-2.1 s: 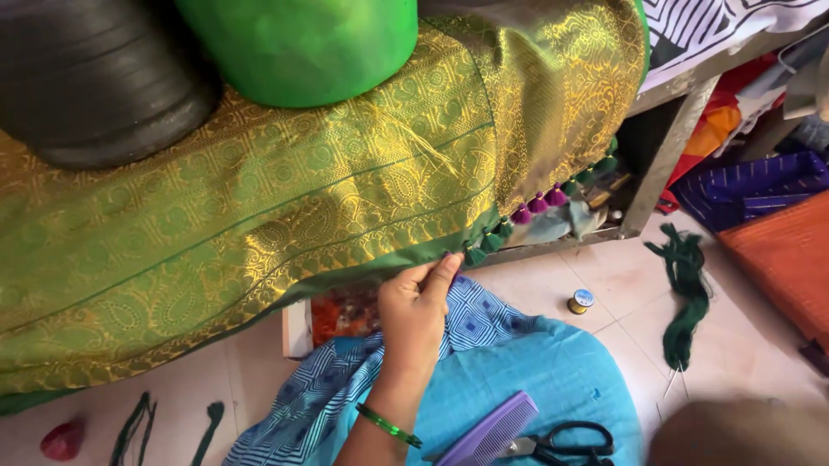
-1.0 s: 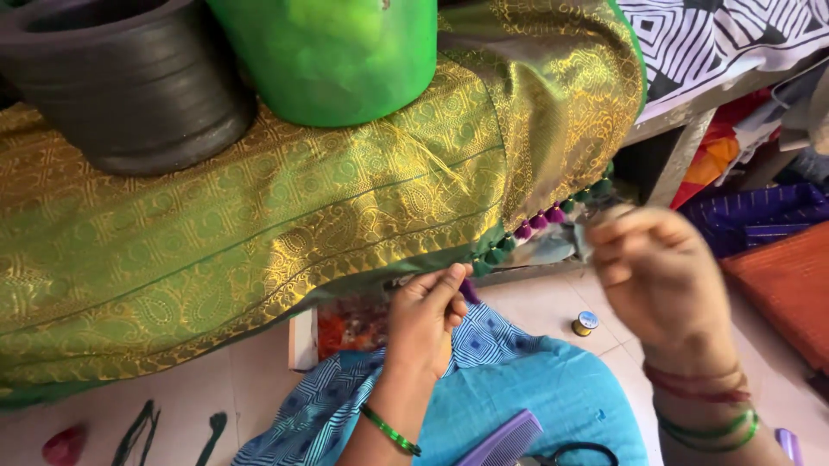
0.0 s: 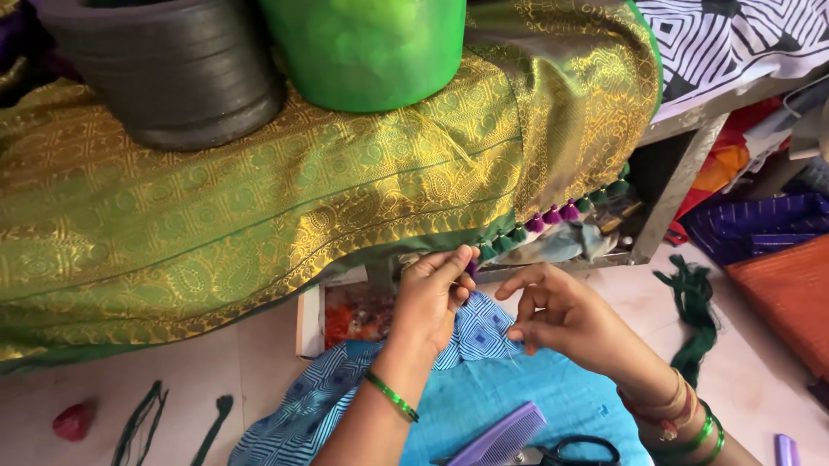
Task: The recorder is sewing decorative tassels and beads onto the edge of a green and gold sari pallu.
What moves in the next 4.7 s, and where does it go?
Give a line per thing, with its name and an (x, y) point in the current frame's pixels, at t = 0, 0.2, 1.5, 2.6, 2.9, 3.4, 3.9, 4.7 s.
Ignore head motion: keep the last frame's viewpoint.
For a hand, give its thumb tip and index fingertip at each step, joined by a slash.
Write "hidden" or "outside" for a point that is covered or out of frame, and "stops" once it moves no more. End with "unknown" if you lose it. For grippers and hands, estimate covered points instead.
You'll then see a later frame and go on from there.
purple thread bundle with needle: (471, 271) (464, 303) hidden hidden (468, 313) hidden hidden (476, 294)
left hand: (465, 251)/(473, 254) (467, 254)/(476, 258) (474, 266)/(468, 255) (474, 267)/(469, 259) (479, 267)/(483, 264) (478, 269)/(474, 264) (481, 269)/(476, 258) (463, 255)/(466, 265)
right hand: (512, 336)/(502, 295) (485, 319)/(485, 284) (465, 242)/(460, 235) (471, 250)/(466, 238) (496, 266)/(495, 252) (518, 282)/(495, 273) (482, 256)/(470, 243) (492, 255)/(487, 259)

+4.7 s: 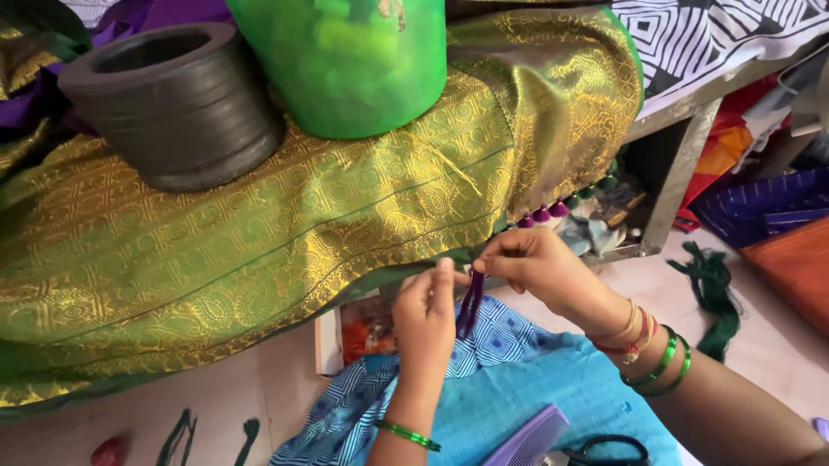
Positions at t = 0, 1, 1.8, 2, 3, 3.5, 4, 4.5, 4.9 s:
purple thread bundle with needle: (470, 303) (485, 293) (481, 278) (484, 280) (500, 289) (472, 278) hidden hidden hidden
left hand: (453, 266)/(457, 275) (485, 273)/(480, 265) (474, 274)/(472, 273) (477, 279)/(477, 278) (457, 272)/(463, 248) (459, 256)/(455, 257) (478, 268)/(475, 258) (454, 272)/(457, 270) (468, 269)/(464, 268)
right hand: (482, 264)/(478, 268) (501, 271)/(500, 264) (491, 271)/(483, 258) (493, 271)/(489, 263) (503, 259)/(499, 252) (508, 267)/(486, 260) (497, 270)/(487, 259) (475, 275)/(461, 254) (487, 268)/(481, 255)

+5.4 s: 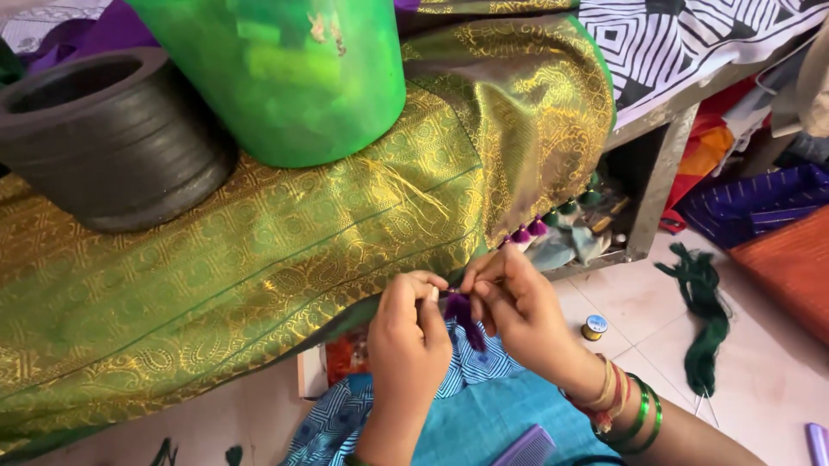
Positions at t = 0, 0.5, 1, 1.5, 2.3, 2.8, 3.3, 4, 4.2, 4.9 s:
purple thread bundle with needle: (464, 318) (451, 330) (447, 301) (449, 320) (455, 320) (459, 320) (454, 327) (461, 349) (435, 363) (436, 374)
black-handled scissors: (589, 462) (589, 462) outside outside (570, 362) (616, 332) (566, 305) (572, 317) (595, 380) hidden
left hand: (431, 294)/(428, 295) (447, 323)/(442, 320) (444, 316)/(440, 317) (431, 304)/(426, 309) (434, 318)/(432, 318) (448, 289)/(453, 282) (448, 309)/(460, 302) (448, 325)/(457, 319) (421, 343)/(430, 337) (402, 354)/(418, 348)
right hand: (479, 286)/(477, 283) (465, 327)/(462, 321) outside outside (629, 415)/(626, 405) (652, 391)/(640, 342) (617, 357)/(604, 297) (613, 366)/(611, 321) (654, 434)/(631, 391) (477, 417)/(460, 397)

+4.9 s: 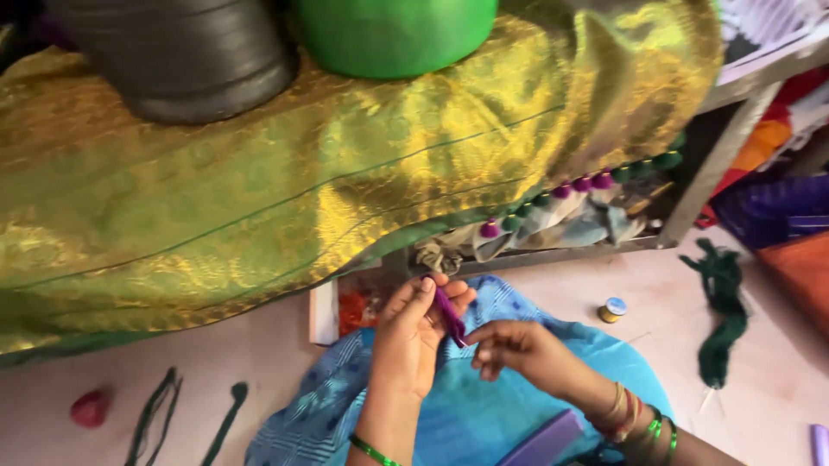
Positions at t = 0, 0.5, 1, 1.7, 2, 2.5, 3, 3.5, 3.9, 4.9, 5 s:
purple thread bundle with needle: (448, 313) (466, 272) (484, 306) (426, 335) (400, 347) (517, 347) (621, 347) (604, 338) (604, 333) (598, 329) (596, 328)
purple plastic comb: (544, 440) (544, 440) (544, 440) (544, 440) (483, 439) (662, 324) (623, 333) (613, 321) (587, 329) (580, 323) (624, 306)
left hand: (421, 285)/(437, 281) (373, 311)/(373, 323) (472, 324)/(462, 331) (476, 331)/(478, 323) (403, 325)/(402, 323) (539, 310)/(536, 303) (623, 364)/(621, 361) (597, 350)/(601, 353) (588, 347)/(592, 349) (585, 340)/(587, 340) (585, 341)/(587, 341)
right hand: (485, 356)/(469, 337) (459, 308)/(451, 289) (509, 272)/(503, 271) (506, 356)/(500, 346) (517, 426)/(504, 405) (687, 352)/(685, 346) (650, 372)/(653, 365) (632, 361)/(641, 352) (634, 358)/(640, 348) (629, 360)/(628, 341) (636, 350)/(639, 335)

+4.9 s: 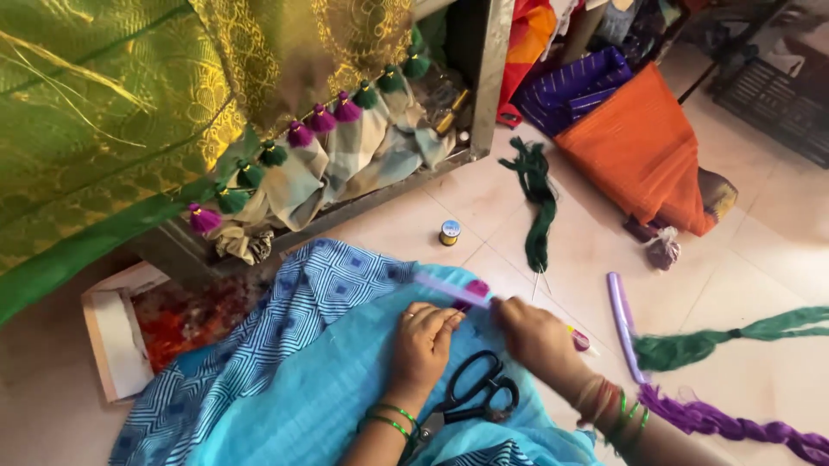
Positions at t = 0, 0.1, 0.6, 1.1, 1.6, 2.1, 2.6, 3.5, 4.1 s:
purple thread bundle with needle: (473, 294) (470, 293) (468, 293) (470, 299) (448, 292) (418, 282) (375, 267) (336, 318) (299, 301)
purple plastic comb: (456, 291) (494, 258) (451, 301) (506, 273) (442, 425) outside stops
green and gold sari: (155, 110) (155, 110) (155, 110) (155, 110) (155, 110) (155, 110) (155, 110) (100, 218) (97, 219)
left hand: (457, 316)/(460, 314) (457, 317)/(460, 315) (452, 314)/(455, 314) (452, 316)/(457, 316) (332, 327)/(333, 324) (325, 377)/(318, 358) (305, 343)/(299, 344) (236, 243)/(238, 229) (230, 285)/(220, 262)
right hand: (512, 314)/(507, 294) (516, 301)/(515, 283) (510, 317)/(503, 296) (529, 298)/(529, 283) (484, 354)/(469, 338) (320, 379)/(311, 367) (397, 209)/(392, 212) (335, 281)/(333, 277) (308, 263)/(305, 272)

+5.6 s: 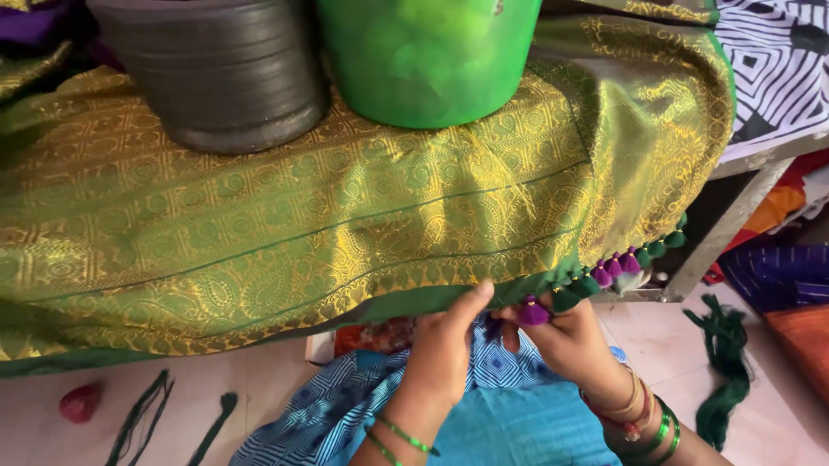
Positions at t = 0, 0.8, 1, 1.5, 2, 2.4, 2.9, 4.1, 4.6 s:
purple thread bundle with needle: (494, 328) (492, 338) (493, 336) (496, 331) (505, 326) (509, 319) (510, 314) (548, 257) (544, 327)
left hand: (487, 295)/(494, 292) (496, 281)/(506, 316) (497, 293)/(505, 324) (499, 294)/(513, 292) (503, 293)/(521, 288) (501, 290)/(523, 300) (502, 287)/(524, 300) (495, 283)/(509, 284) (487, 313)/(494, 292)
right hand: (514, 310)/(504, 310) (509, 322)/(500, 318) (505, 315)/(504, 306) (533, 294)/(535, 284) (549, 271)/(554, 270) (555, 263)/(554, 265) (551, 257)/(552, 258) (631, 210)/(639, 209) (655, 304)/(641, 301)

